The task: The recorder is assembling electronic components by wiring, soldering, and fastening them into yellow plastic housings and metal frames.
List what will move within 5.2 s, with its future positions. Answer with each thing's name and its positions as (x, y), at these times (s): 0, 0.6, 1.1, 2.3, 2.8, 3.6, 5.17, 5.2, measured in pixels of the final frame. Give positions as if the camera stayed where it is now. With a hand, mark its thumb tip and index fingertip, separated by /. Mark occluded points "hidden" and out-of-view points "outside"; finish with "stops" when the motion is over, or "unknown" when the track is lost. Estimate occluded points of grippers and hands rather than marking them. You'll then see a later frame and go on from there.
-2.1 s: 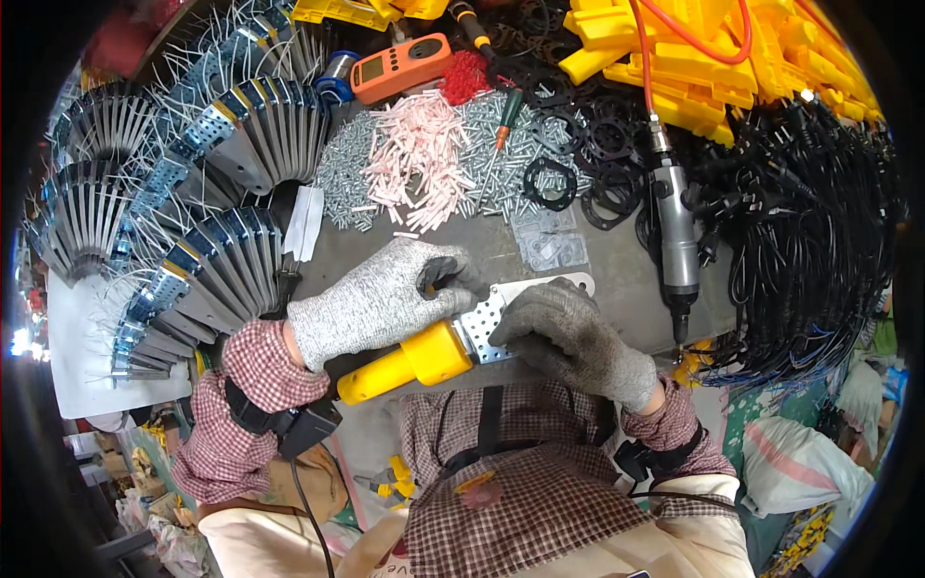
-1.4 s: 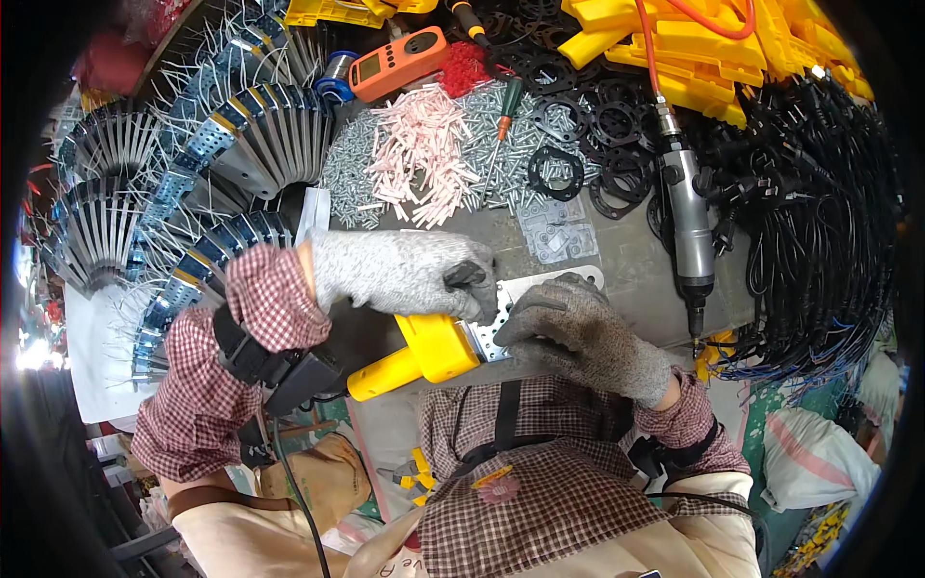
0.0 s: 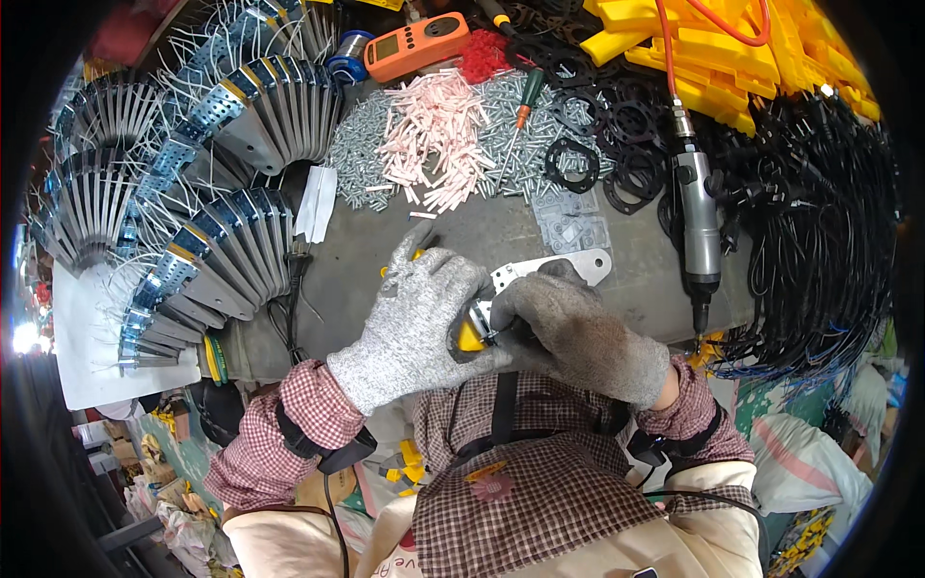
silver pneumatic screwdriver: (698, 224) (698, 224) (698, 224) (698, 224) (698, 224) (701, 202) (593, 241) (589, 241)
left hand: (500, 360)/(480, 285) (502, 346)/(479, 230) (506, 350)/(483, 235) (495, 345)/(476, 271) (491, 342)/(475, 298) (474, 316)/(460, 281) (483, 335)/(455, 291) (484, 336)/(456, 292)
right hand: (505, 344)/(501, 320) (493, 309)/(481, 282) (490, 308)/(485, 290) (490, 322)/(487, 290) (533, 350)/(503, 313) (687, 237)/(723, 189) (602, 201)/(596, 190) (588, 207)/(585, 196)

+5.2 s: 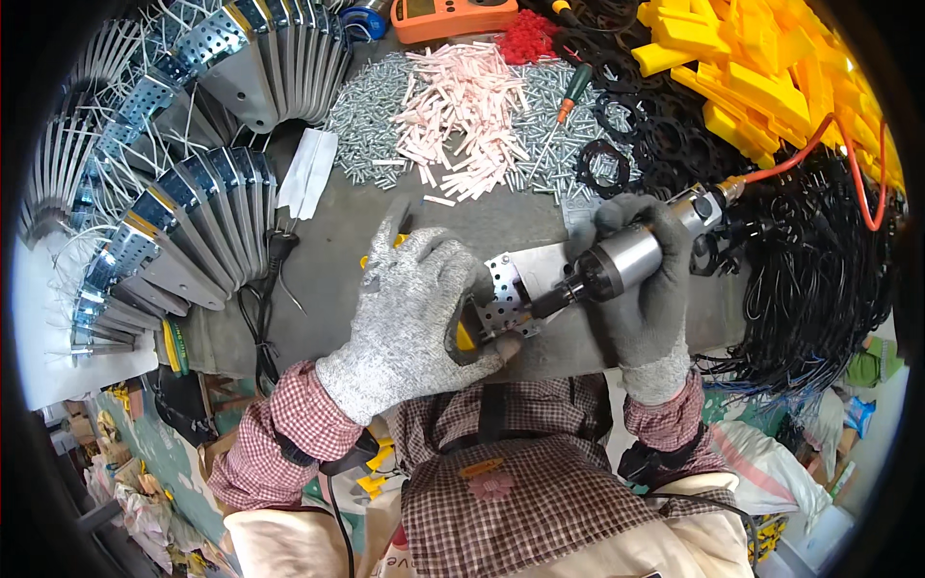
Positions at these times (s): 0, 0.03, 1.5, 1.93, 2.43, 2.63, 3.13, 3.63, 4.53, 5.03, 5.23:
yellow-handled tool with metal heating plate: (480, 311) (481, 310) (486, 311) (488, 317) (455, 347) (461, 345) (465, 342) (466, 344) (461, 338) stops
silver pneumatic screwdriver: (629, 257) (628, 257) (631, 237) (617, 234) (713, 255) (625, 248) (627, 264) (625, 263) (645, 302) (640, 299) (635, 303)
left hand: (497, 342)/(472, 293) (497, 343)/(473, 294) (464, 312)/(466, 275) (518, 335)/(501, 244) (375, 371)/(380, 387) (406, 398)/(368, 354) (405, 399)/(372, 349) (404, 401)/(374, 350) (403, 393)/(372, 349) stops
right hand: (644, 218)/(636, 205) (631, 222)/(627, 209) (688, 204)/(653, 149) (658, 196)/(626, 169) (792, 241)/(769, 159) (673, 217)/(657, 184) (670, 234)/(655, 195) (668, 227)/(649, 193) (692, 287)/(679, 238) (684, 282)/(670, 245) (678, 281)/(649, 254)

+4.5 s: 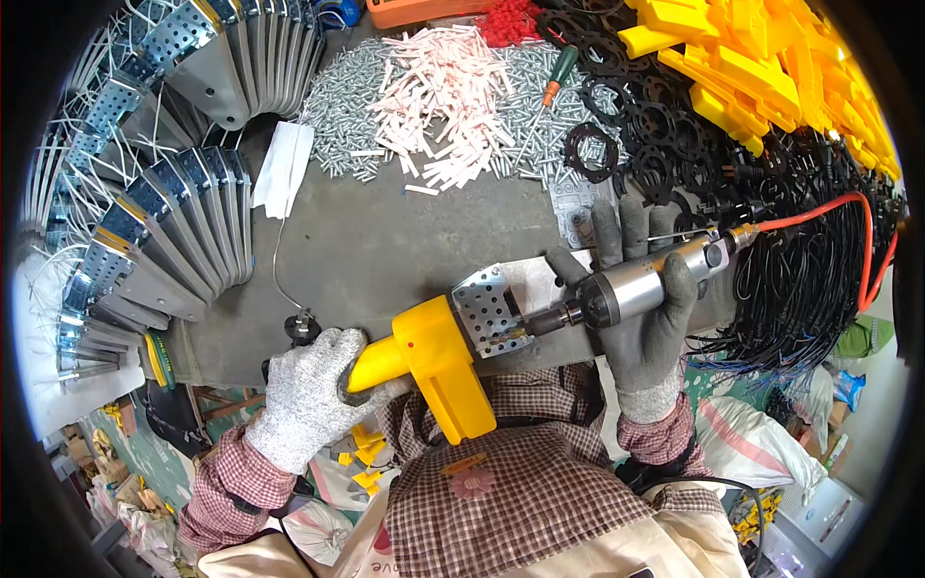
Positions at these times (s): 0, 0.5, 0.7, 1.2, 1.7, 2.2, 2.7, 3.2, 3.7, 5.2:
yellow-handled tool with metal heating plate: (449, 331) (446, 334) (443, 334) (451, 329) (455, 334) (457, 332) (494, 325) (507, 354) (414, 260) (335, 263)
silver pneumatic screwdriver: (636, 286) (632, 283) (629, 288) (625, 256) (615, 247) (610, 243) (717, 212) (723, 232) stops
white sheet of green dot stickers: (283, 169) (283, 169) (283, 169) (283, 169) (283, 169) (283, 169) (283, 169) (283, 169) (283, 169) (338, 64)
left hand: (394, 392)/(360, 348) (392, 392)/(358, 350) (388, 390)/(359, 348) (393, 389)/(359, 348) (404, 395)/(362, 350) (394, 392)/(361, 346) (424, 392)/(390, 326) (373, 358)/(424, 326) (539, 190)/(494, 163) (294, 114)/(282, 67)
right hand: (684, 271)/(669, 221) (677, 266)/(661, 229) (670, 266)/(641, 240) (677, 223)/(651, 188) (661, 210)/(637, 172) (658, 205)/(628, 165) (713, 194)/(694, 180) (308, 305)/(295, 299) outside (335, 52)/(358, 3)

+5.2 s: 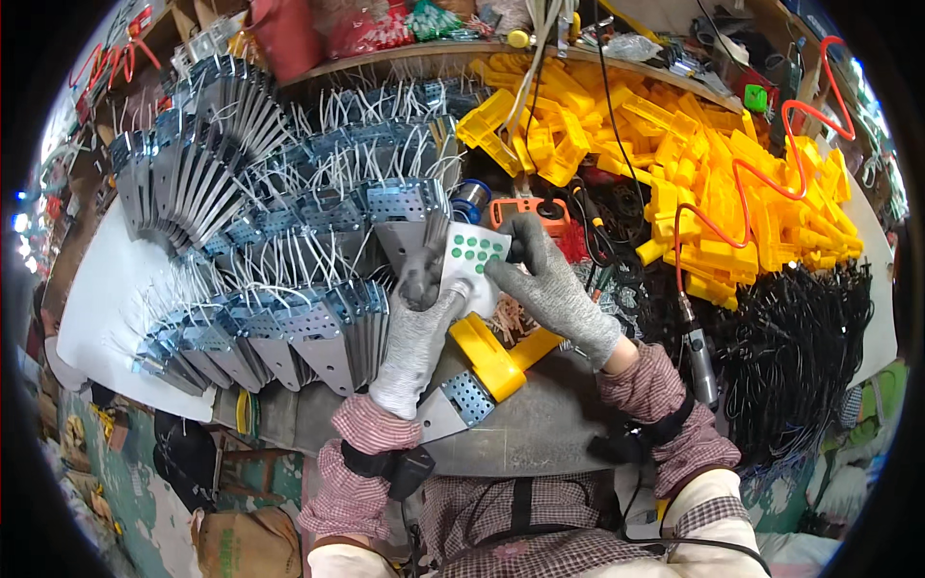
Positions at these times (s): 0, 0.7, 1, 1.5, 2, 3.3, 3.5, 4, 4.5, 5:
yellow-handled tool with metal heating plate: (488, 376) (488, 376) (488, 376) (482, 376) (499, 357) hidden hidden hidden hidden hidden
white sheet of green dot stickers: (474, 263) (473, 251) (441, 227) (460, 226) stops
metal heating plate with perforated bracket: hidden hidden hidden hidden hidden (212, 406) (242, 355) (552, 426) (548, 407) (541, 411)
left hand: (461, 291)/(450, 258) (478, 288)/(469, 270) (455, 284)/(427, 249) (478, 442)/(469, 394) (538, 364)/(526, 332) (233, 329)/(229, 307) (197, 362)/(185, 328) (534, 453)/(533, 393) (493, 453)/(487, 392) (495, 451)/(481, 389)
right hand: (487, 262)/(496, 230) (494, 278)/(498, 261) (489, 272)/(494, 259) (526, 248)/(506, 234) (550, 219)/(542, 205) (513, 500)/(492, 481) (588, 457)/(570, 443) (621, 273)/(619, 264) (517, 442)/(510, 407) (509, 433)/(502, 416)

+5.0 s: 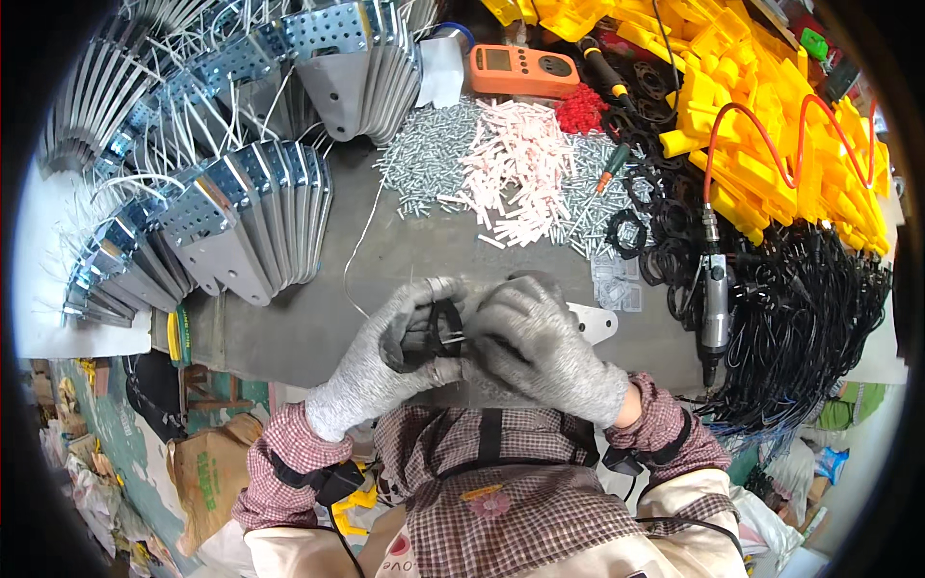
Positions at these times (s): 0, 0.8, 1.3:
metal heating plate with perforated bracket: (532, 327) (542, 327) (561, 331)
black ring gasket: (445, 328) (478, 330) (496, 332)
left hand: (468, 378)/(454, 289) (490, 375)/(493, 293) (510, 381)/(513, 289)
right hand: (487, 351)/(479, 328) (818, 148)/(835, 149) (874, 176)/(881, 174)

